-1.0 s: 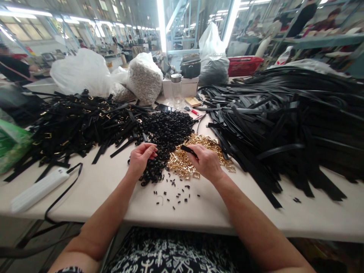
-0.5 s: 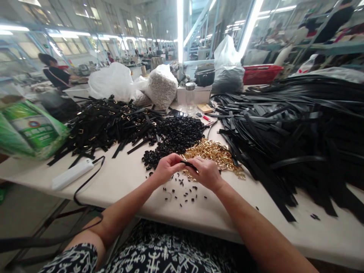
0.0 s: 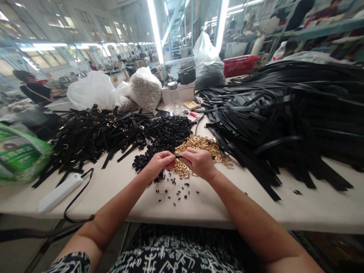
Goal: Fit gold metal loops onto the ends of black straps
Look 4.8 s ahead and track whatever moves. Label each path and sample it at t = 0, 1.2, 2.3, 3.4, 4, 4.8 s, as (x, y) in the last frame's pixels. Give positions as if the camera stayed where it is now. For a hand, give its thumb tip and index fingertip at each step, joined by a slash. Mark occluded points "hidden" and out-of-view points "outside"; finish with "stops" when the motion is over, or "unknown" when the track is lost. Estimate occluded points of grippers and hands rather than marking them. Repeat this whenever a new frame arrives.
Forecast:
left hand: (176, 159)/(174, 163) (174, 159)/(177, 157) (179, 154)/(179, 149) (178, 154)/(178, 151) (180, 154)/(178, 154) (174, 151)/(172, 152)

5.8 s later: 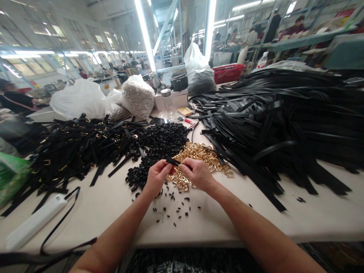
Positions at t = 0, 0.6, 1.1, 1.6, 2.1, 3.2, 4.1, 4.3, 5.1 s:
short black strap: (177, 164) (178, 174) (190, 168) (179, 156) (181, 148) (176, 149) (170, 154) (167, 158) (170, 155)
gold metal buckle: (175, 165) (176, 171) (174, 173) (175, 167) (178, 167) hidden hidden hidden hidden
small black keeper loop: hidden hidden hidden hidden hidden hidden (144, 197) (153, 176) (170, 167)
left hand: (173, 166)/(174, 167) (176, 173)/(176, 169) (174, 173)/(174, 171) (175, 170)/(175, 171) (180, 171)/(180, 173) (148, 177)/(148, 179) (145, 196)/(142, 201) (154, 175)/(152, 180) (169, 166)/(168, 164)
right hand: (180, 166)/(184, 172) (178, 173)/(180, 179) (186, 157)/(184, 163) (178, 174)/(172, 167) (177, 166)/(170, 165) (182, 164)/(188, 175) (176, 170)/(184, 178) (175, 172)/(182, 182) (176, 169)/(182, 178)

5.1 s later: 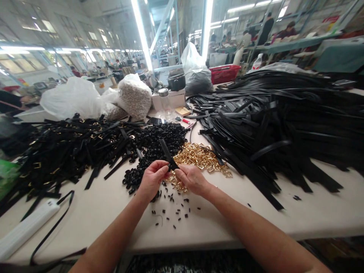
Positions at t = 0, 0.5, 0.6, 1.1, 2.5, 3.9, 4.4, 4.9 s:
short black strap: (168, 155) (169, 160) (168, 159) (168, 158) (171, 165) (171, 168) (167, 161) (165, 162)
left hand: (168, 167)/(166, 165) (171, 172)/(171, 169) (172, 174)/(172, 170) (173, 174)/(172, 169) (172, 174)/(171, 170) (173, 174)/(171, 174) (172, 173)/(171, 177) (165, 166)/(163, 167)
right hand: (175, 170)/(181, 179) (174, 174)/(178, 179) (174, 174)/(178, 179) (175, 173)/(180, 181) (174, 178)/(181, 186) (173, 175)/(178, 182) (175, 174)/(176, 182) (177, 173)/(183, 179)

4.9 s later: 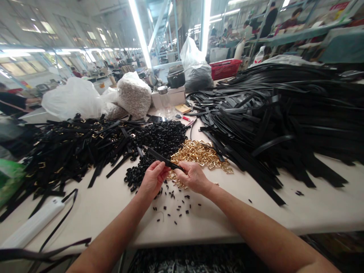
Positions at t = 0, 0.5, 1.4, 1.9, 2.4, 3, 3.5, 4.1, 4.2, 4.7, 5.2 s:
short black strap: hidden hidden hidden hidden hidden (217, 149) (181, 152) (180, 167) (178, 166) (181, 171) (180, 167)
left hand: (165, 164)/(164, 164) (171, 172)/(167, 166) (173, 171)/(173, 165) (172, 169)/(174, 167) (48, 118)/(58, 126) (158, 162)/(155, 152) (164, 163)/(168, 159) (167, 168)/(167, 167) (167, 168)/(168, 165) (173, 173)/(175, 173) (167, 166)/(169, 174)

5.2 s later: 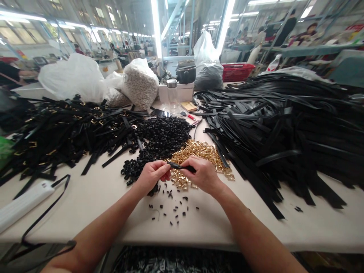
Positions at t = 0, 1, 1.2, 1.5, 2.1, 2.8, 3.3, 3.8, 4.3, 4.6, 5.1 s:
short black strap: (183, 168) (189, 167) (186, 168) (184, 169) (187, 170) (187, 172) (184, 170) (185, 164) (193, 156) stops
gold metal buckle: hidden hidden hidden hidden hidden hidden hidden hidden (194, 186) (195, 184) (190, 179)
small black keeper loop: hidden hidden hidden (134, 189) (171, 162) (178, 173) (179, 170) (181, 162) hidden hidden hidden
left hand: (170, 165)/(170, 173) (150, 170)/(149, 172) (139, 183)/(138, 187) (132, 191)/(134, 192) (170, 162)/(170, 159) (177, 175)/(178, 172) (179, 172)/(180, 169) (175, 167)/(172, 166) (194, 188)/(196, 187) (193, 185)/(194, 187) (189, 182)/(188, 183)
right hand: (181, 168)/(182, 168) (183, 165)/(186, 171) (181, 167)/(183, 171) (180, 168)/(181, 171) (180, 170)/(181, 172) (181, 172)/(181, 175) (182, 165)/(177, 155) (187, 163)/(188, 166) (193, 155)/(193, 158) stops

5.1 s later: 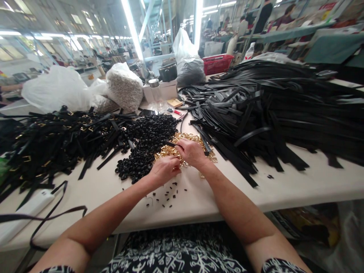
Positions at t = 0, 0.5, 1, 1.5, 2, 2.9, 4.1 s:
short black strap: (177, 146) (172, 151) (170, 154) (172, 155) (167, 156) (167, 156) (170, 152)
gold metal buckle: (178, 167) (161, 153) (157, 151) (165, 152) (164, 156) (163, 155) (165, 153)
left hand: (177, 170)/(176, 171) (162, 154)/(162, 152) (157, 147)/(159, 148) (165, 153)/(165, 149) (166, 154)/(162, 154) (163, 154)/(162, 154) (157, 150)/(163, 153)
right hand: (176, 146)/(177, 149) (171, 152)/(168, 152) (169, 155)/(166, 156) (170, 156)/(167, 158) (165, 160)/(171, 165) (168, 159)/(173, 164) (170, 153)/(175, 157)

